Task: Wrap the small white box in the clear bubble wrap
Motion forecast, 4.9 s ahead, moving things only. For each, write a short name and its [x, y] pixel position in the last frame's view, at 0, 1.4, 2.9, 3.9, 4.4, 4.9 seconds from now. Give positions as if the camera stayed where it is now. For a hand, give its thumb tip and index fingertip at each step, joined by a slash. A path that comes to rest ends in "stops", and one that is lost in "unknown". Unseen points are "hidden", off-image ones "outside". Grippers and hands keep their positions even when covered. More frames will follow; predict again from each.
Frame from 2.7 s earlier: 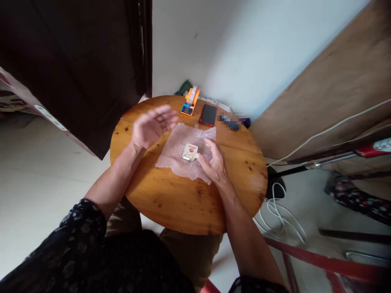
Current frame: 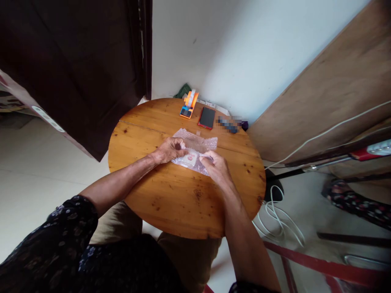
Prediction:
left hand: [191, 154]/[182, 151] [189, 153]/[187, 149] [177, 147]/[174, 146] [190, 160]/[194, 157] [192, 162]/[195, 159] [193, 163]/[195, 158]
right hand: [201, 157]/[202, 160] [187, 162]/[187, 159] [182, 160]/[181, 156] [207, 158]/[214, 150] [204, 156]/[209, 143] [199, 155]/[210, 136]

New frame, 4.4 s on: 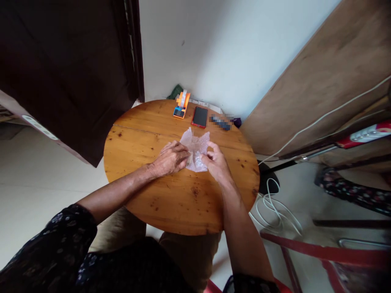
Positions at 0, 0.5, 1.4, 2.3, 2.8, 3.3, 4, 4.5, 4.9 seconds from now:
clear bubble wrap sheet: [195, 150] [191, 147] [191, 148] [190, 149] [188, 150] [191, 148] [189, 147] [185, 156] [185, 163]
left hand: [187, 161]/[190, 157] [188, 162]/[190, 157] [186, 162]/[186, 156] [187, 161]/[192, 155] [187, 162]/[192, 157] [187, 163]/[192, 159] [186, 162]/[188, 154] [186, 161]/[182, 139] [180, 167]/[185, 157]
right hand: [199, 155]/[203, 141] [193, 153]/[203, 135] [202, 149]/[206, 136] [197, 148]/[190, 150] [93, 217]/[91, 199] [193, 143]/[198, 146] [192, 143]/[194, 142] [189, 158]/[187, 159] [187, 166]/[183, 161]

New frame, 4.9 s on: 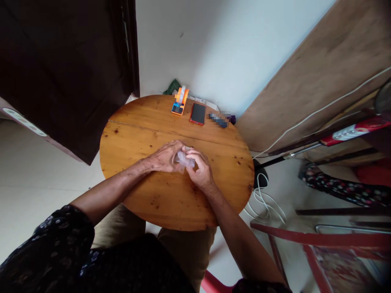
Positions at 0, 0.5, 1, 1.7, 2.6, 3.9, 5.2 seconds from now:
clear bubble wrap sheet: [185, 160] [184, 157] [183, 155] [182, 158] [183, 157] [178, 156] [179, 154]
piece of clear tape: [197, 129] [197, 129] [197, 129] hidden [186, 143] [181, 148] hidden
left hand: [180, 164]/[185, 154] [182, 159]/[183, 152] [186, 155]/[186, 147] [186, 157]/[184, 136] [185, 154]/[183, 137] [179, 147]/[180, 141] [181, 148]/[181, 144]
right hand: [187, 163]/[183, 158] [184, 166]/[184, 153] [186, 152]/[186, 144] [189, 149]/[191, 140] [188, 142]/[191, 135] [186, 149]/[179, 149] [181, 161]/[180, 140]

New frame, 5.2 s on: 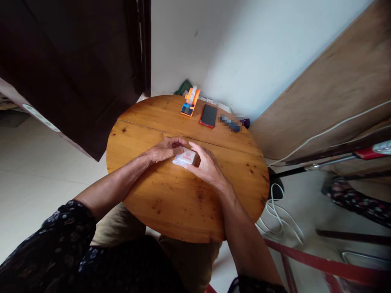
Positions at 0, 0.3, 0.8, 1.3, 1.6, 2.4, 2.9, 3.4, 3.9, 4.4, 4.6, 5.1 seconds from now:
left hand: [187, 152]/[188, 147] [187, 154]/[189, 147] [188, 153]/[189, 147] [190, 155]/[190, 147] [189, 153]/[190, 149] [187, 151]/[189, 151] [182, 145]/[185, 143] [180, 144]/[182, 142] [186, 150]/[187, 145] [189, 156]/[190, 153] [188, 156]/[190, 152] [176, 135]/[174, 132]
right hand: [186, 165]/[187, 143] [189, 164]/[188, 143] [191, 153]/[188, 152] [196, 142]/[193, 145] [194, 146]/[191, 150] [195, 160]/[193, 144] [191, 165]/[190, 145] [193, 158]/[191, 154] [196, 151]/[192, 154] [193, 152]/[190, 157] [194, 154]/[191, 159] [197, 154]/[196, 152]

